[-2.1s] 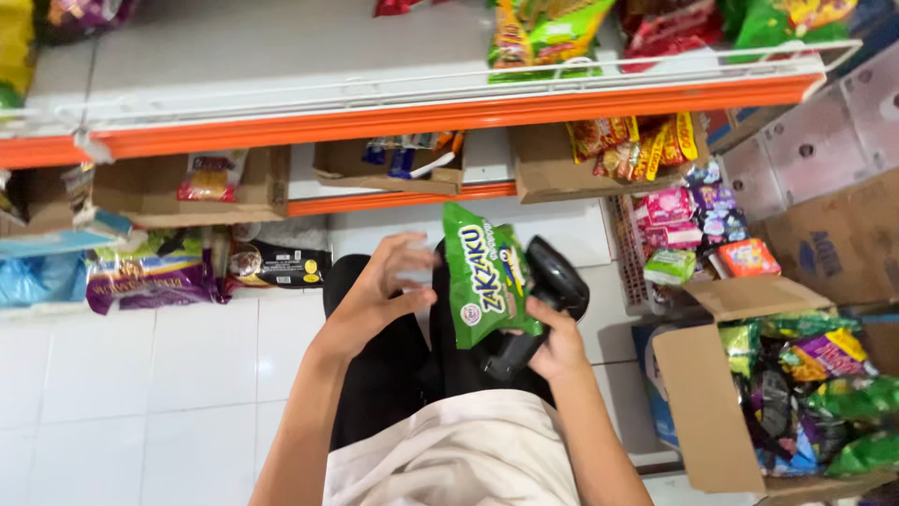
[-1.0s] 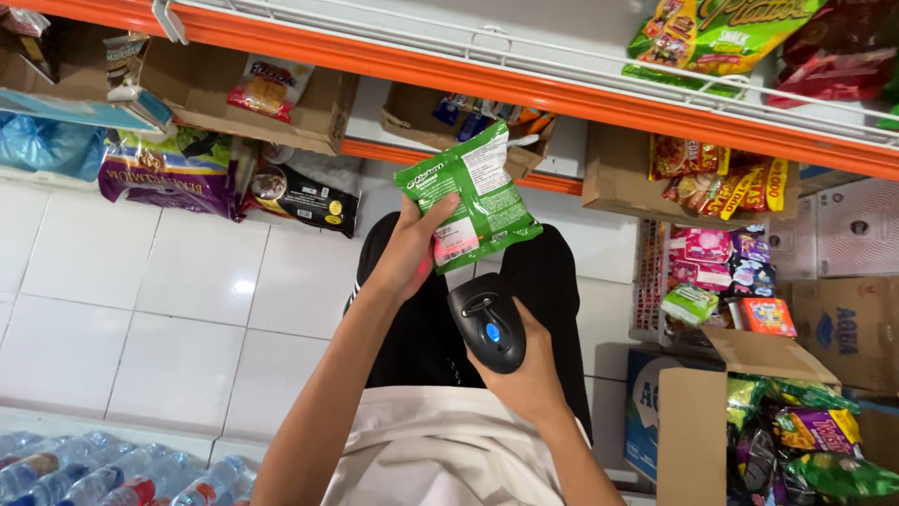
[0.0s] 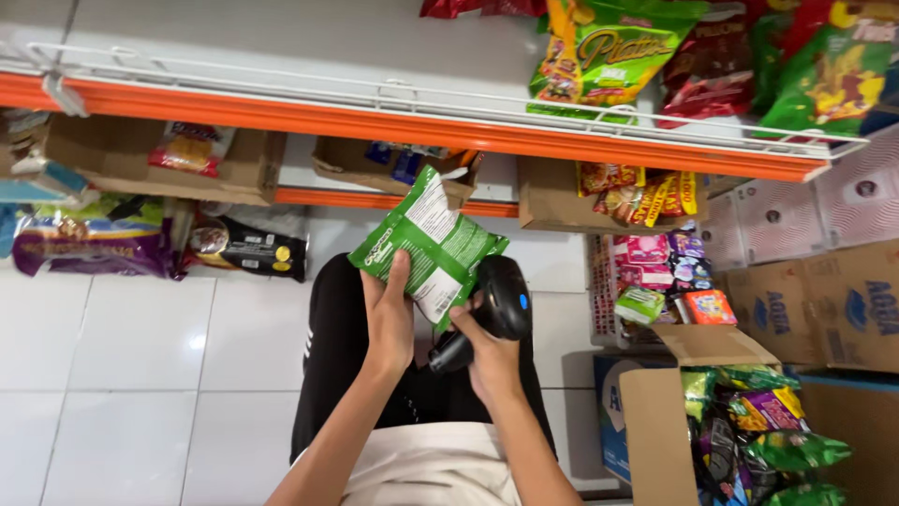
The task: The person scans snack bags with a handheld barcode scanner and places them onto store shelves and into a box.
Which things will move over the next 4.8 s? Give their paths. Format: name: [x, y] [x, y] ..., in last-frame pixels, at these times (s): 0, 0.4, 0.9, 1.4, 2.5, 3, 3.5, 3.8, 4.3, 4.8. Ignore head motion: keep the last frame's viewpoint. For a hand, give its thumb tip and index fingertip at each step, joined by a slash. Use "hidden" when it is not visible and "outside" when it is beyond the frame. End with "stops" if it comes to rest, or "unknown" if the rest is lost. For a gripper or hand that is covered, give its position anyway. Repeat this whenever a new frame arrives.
black handheld barcode scanner: [499, 302] [499, 298] [488, 306] [595, 297] [561, 128] hidden hidden outside outside [515, 14]
green Zakzaku snack bag: [427, 250] [424, 244] [424, 260] [517, 252] [423, 50] hidden hidden outside outside outside
left hand: [397, 256]/[394, 239] [376, 255]/[384, 235] [429, 302]/[408, 217] [492, 270]/[477, 214] [401, 112]/outside unknown
right hand: [453, 313]/[475, 301] [450, 315]/[472, 298] [465, 319]/[458, 316] [550, 306]/[564, 283] [493, 162]/[515, 130] outside outside outside outside [441, 53]/[461, 0]

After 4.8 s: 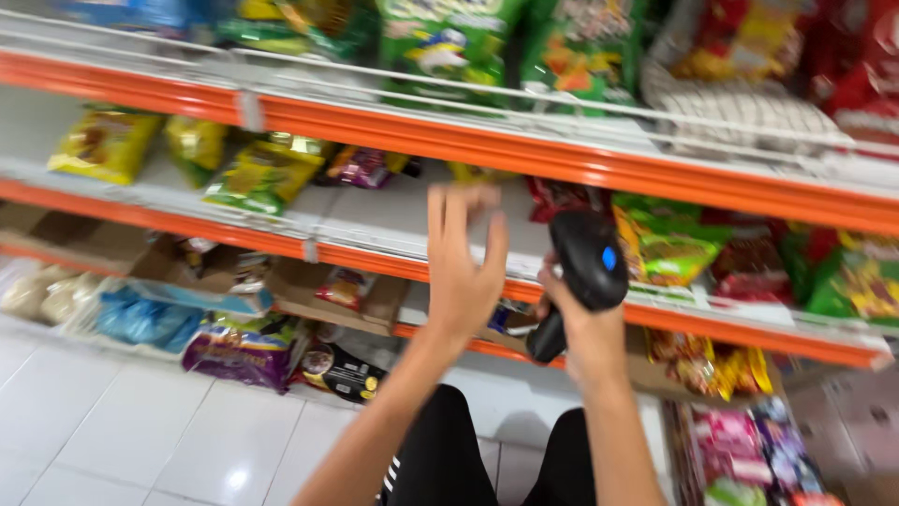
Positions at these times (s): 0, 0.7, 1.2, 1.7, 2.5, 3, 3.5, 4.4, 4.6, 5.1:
black handheld barcode scanner: [586, 264] outside outside outside outside outside [585, 449] outside outside [604, 473]
green Maxi Corn snack bag: outside outside outside outside outside [603, 492] [490, 391] [510, 358] [512, 359] [560, 379]
left hand: [497, 224]/[490, 204] outside outside outside outside [640, 472]/[635, 450] [516, 408]/[500, 382] [516, 392]/[506, 364] [517, 392]/[513, 371] [549, 425]/[546, 387]
right hand: [541, 279]/[555, 254] outside outside outside outside outside [537, 453]/[553, 432] outside outside [555, 492]/[588, 450]

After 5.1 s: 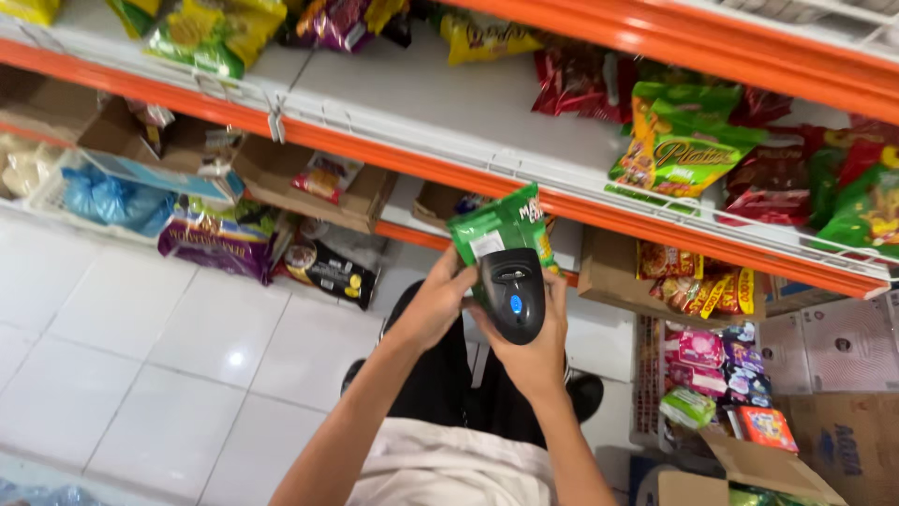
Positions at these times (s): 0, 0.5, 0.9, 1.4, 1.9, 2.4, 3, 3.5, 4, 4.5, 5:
black handheld barcode scanner: [513, 295] [608, 251] [686, 205] outside outside outside [772, 490] outside outside outside [843, 481]
green Maxi Corn snack bag: [503, 236] [541, 219] [602, 157] outside outside outside stops
green Maxi Corn snack bag: outside outside outside outside outside outside outside outside outside outside [739, 416]
left hand: [479, 265]/[484, 238] [511, 228]/[493, 159] [564, 144]/[543, 85] outside outside outside [721, 444]/[735, 439] outside outside outside [739, 435]/[760, 386]
right hand: [470, 309]/[502, 276] [556, 267]/[584, 224] [644, 205]/[638, 175] outside outside outside [726, 465]/[730, 477] outside outside outside [806, 471]/[810, 445]

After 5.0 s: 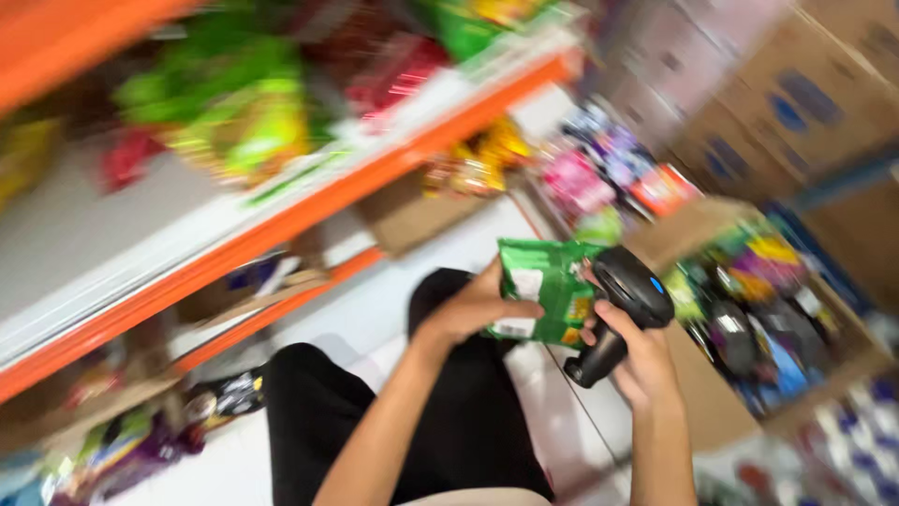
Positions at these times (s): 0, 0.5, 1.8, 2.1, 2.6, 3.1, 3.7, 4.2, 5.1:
black handheld barcode scanner: [628, 292] [382, 371] [271, 456] [254, 417] [271, 307] outside outside outside [238, 192]
green Maxi Corn snack bag: [548, 291] [331, 343] [237, 350] [232, 339] [137, 286] hidden hidden outside hidden
left hand: [543, 321]/[542, 256] [305, 382]/[288, 347] [198, 397]/[183, 367] [191, 396]/[196, 358] [22, 454]/outside unknown
right hand: [599, 311]/[597, 278] [364, 397]/[374, 362] [257, 480]/[251, 447] [231, 455]/[233, 396] [230, 344]/[208, 271] outside outside outside [193, 253]/[201, 201]

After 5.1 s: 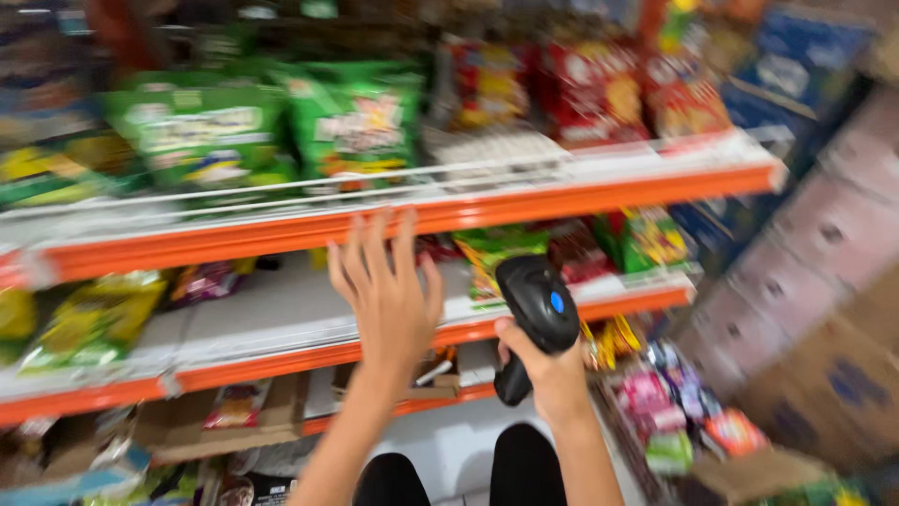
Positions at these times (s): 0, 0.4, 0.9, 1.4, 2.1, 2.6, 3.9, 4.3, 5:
black handheld barcode scanner: [537, 306] outside outside outside outside outside outside outside outside
open cardboard box of snacks: outside outside outside outside outside outside outside outside [418, 474]
left hand: [424, 260]/[406, 213] outside/[685, 502] outside outside outside outside outside outside outside
right hand: [501, 328]/[512, 306] outside outside outside outside outside outside outside outside

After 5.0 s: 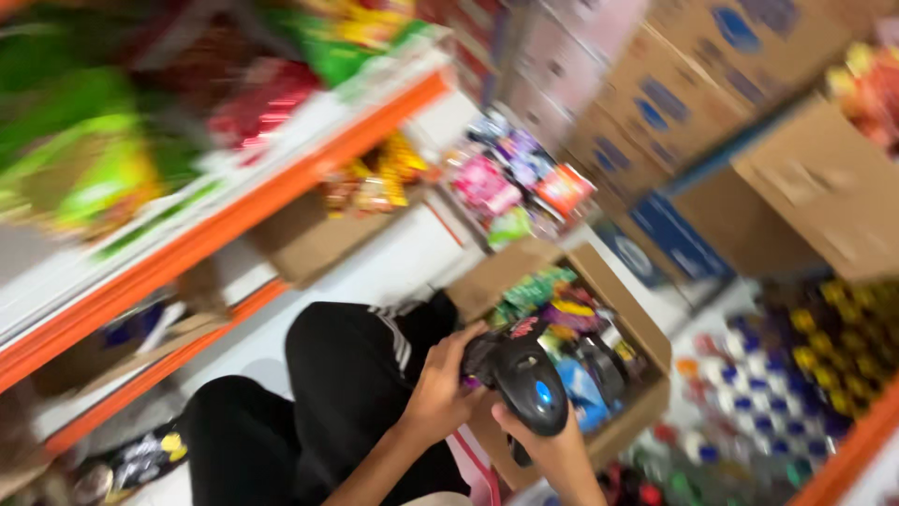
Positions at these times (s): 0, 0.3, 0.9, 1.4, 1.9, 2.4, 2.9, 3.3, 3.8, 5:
black handheld barcode scanner: [531, 387] [399, 350] [144, 485] [152, 457] [146, 444] [162, 434] outside [122, 486] [44, 463] outside
purple and black Twistko snack bag: [494, 354] [188, 489] outside outside outside outside outside outside outside outside
left hand: [481, 390]/[480, 328] [242, 457]/[238, 413] outside outside outside outside outside outside outside outside
right hand: [498, 412]/[511, 388] [374, 388]/[385, 357] outside/[121, 491] outside/[136, 477] outside/[128, 470] [147, 476]/[152, 449] outside outside/[105, 488] outside/[34, 487] outside

